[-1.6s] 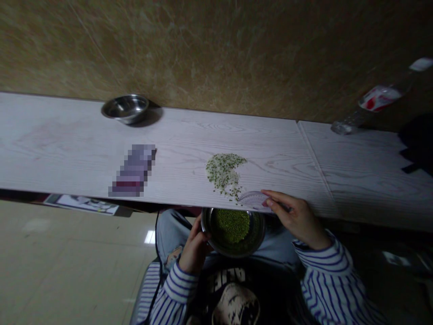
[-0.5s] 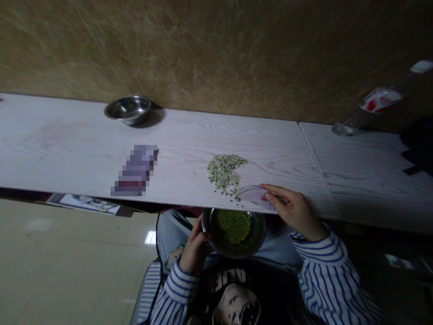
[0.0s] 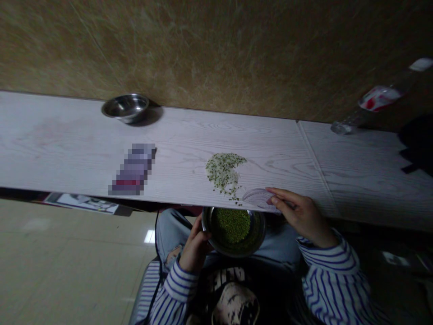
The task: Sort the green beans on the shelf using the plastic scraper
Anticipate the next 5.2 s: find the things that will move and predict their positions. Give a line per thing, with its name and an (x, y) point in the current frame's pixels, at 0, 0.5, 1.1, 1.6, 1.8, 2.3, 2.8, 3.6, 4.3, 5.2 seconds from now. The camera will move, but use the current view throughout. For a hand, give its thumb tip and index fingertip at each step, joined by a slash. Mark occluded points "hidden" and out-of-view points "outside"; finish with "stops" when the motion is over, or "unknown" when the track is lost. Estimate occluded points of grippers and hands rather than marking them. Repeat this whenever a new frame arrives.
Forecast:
clear plastic scraper: (258, 198) (255, 194) (252, 197) (253, 199) (252, 197) (252, 194) (249, 194) (249, 198) (250, 197) (239, 197)
left hand: (210, 232)/(208, 210) (209, 232)/(207, 210) (210, 233)/(208, 211) (209, 232)/(207, 211) (208, 232)/(207, 211) (209, 233)/(207, 211) (208, 233)/(207, 211) (210, 233)/(208, 211) (209, 232)/(207, 211) (202, 231)/(199, 208)
right hand: (271, 198)/(263, 190) (268, 193)/(260, 186) (264, 197)/(255, 190) (266, 199)/(257, 191) (265, 197)/(256, 189) (265, 194)/(256, 186) (261, 194)/(252, 186) (262, 198)/(251, 191) (263, 197)/(254, 190) (253, 198)/(243, 191)

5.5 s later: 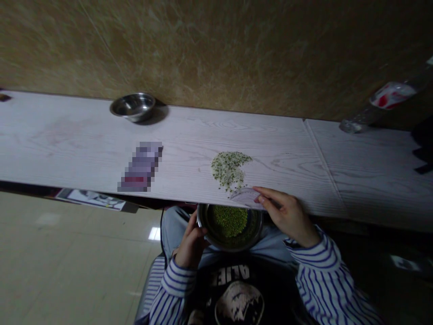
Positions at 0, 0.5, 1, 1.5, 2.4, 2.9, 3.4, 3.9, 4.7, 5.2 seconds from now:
clear plastic scraper: (246, 197) (236, 195) (229, 190) (234, 195) (243, 194) (238, 171) (262, 150) (250, 161) (244, 174) (244, 178)
steel bowl of green beans: (229, 225) (225, 223) (218, 222) (219, 230) (230, 232) (228, 229) (230, 230) (230, 229) (232, 229) (234, 230)
left hand: (205, 228)/(202, 207) (201, 227)/(199, 207) (195, 226)/(192, 206) (194, 234)/(194, 213) (206, 233)/(204, 214) (205, 226)/(202, 209) (207, 225)/(204, 209) (207, 228)/(204, 208) stops
right hand: (260, 198)/(250, 189) (250, 195)/(239, 187) (242, 191)/(232, 182) (247, 196)/(239, 187) (255, 190)/(246, 188) (248, 168)/(239, 165) (268, 149)/(265, 144) (255, 162)/(251, 157) (250, 173)/(243, 168) (252, 177)/(245, 172)

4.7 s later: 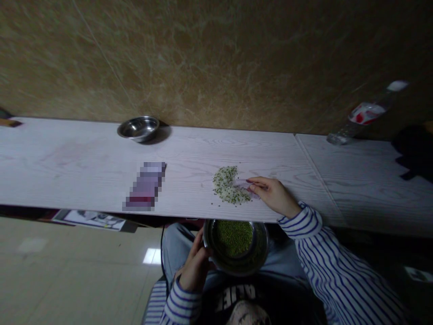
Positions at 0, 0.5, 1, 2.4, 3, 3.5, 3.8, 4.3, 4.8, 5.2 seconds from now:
clear plastic scraper: (244, 187) (244, 191) (248, 197) (251, 204) (262, 205) (257, 209) (253, 207) (249, 209) (247, 207) (249, 203)
right hand: (250, 186)/(243, 182) (252, 190)/(245, 186) (257, 197)/(250, 192) (262, 203)/(255, 198) (273, 204)/(266, 199) (269, 207)/(261, 202) (264, 206)/(257, 200) (262, 207)/(253, 201) (259, 206)/(252, 201) (260, 201)/(254, 196)

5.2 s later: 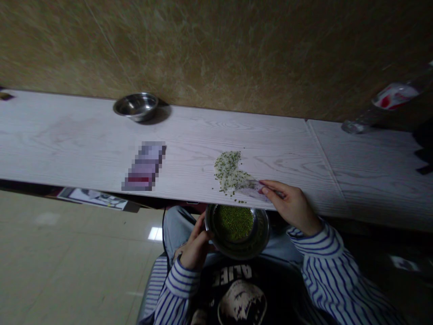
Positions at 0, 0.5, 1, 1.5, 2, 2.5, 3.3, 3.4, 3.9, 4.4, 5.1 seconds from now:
clear plastic scraper: (252, 190) (252, 192) (249, 190) (247, 193) (247, 197) (246, 196) (246, 191) (245, 191) (243, 189) (245, 193) (240, 191)
right hand: (263, 188)/(257, 183) (264, 191)/(256, 185) (260, 189)/(253, 184) (260, 192)/(252, 187) (259, 196)/(251, 190) (259, 195)/(251, 189) (258, 191)/(250, 185) (257, 190)/(250, 184) (255, 188)/(247, 182) (255, 192)/(248, 187) (251, 190)/(243, 184)

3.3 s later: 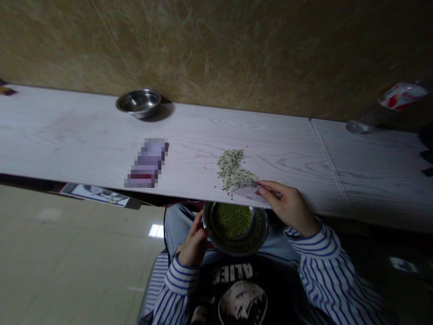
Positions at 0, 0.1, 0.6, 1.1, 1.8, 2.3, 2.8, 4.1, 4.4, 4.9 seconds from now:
clear plastic scraper: (249, 190) (248, 189) (246, 187) (247, 192) (242, 189) (244, 189) (246, 187) (240, 183) (243, 181) (237, 182)
right hand: (261, 189)/(253, 183) (260, 188)/(253, 183) (258, 187)/(250, 180) (258, 191)/(251, 185) (254, 188)/(246, 183) (256, 188)/(249, 183) (258, 187)/(251, 180) (252, 183)/(244, 177) (254, 181)/(247, 175) (247, 181)/(240, 176)

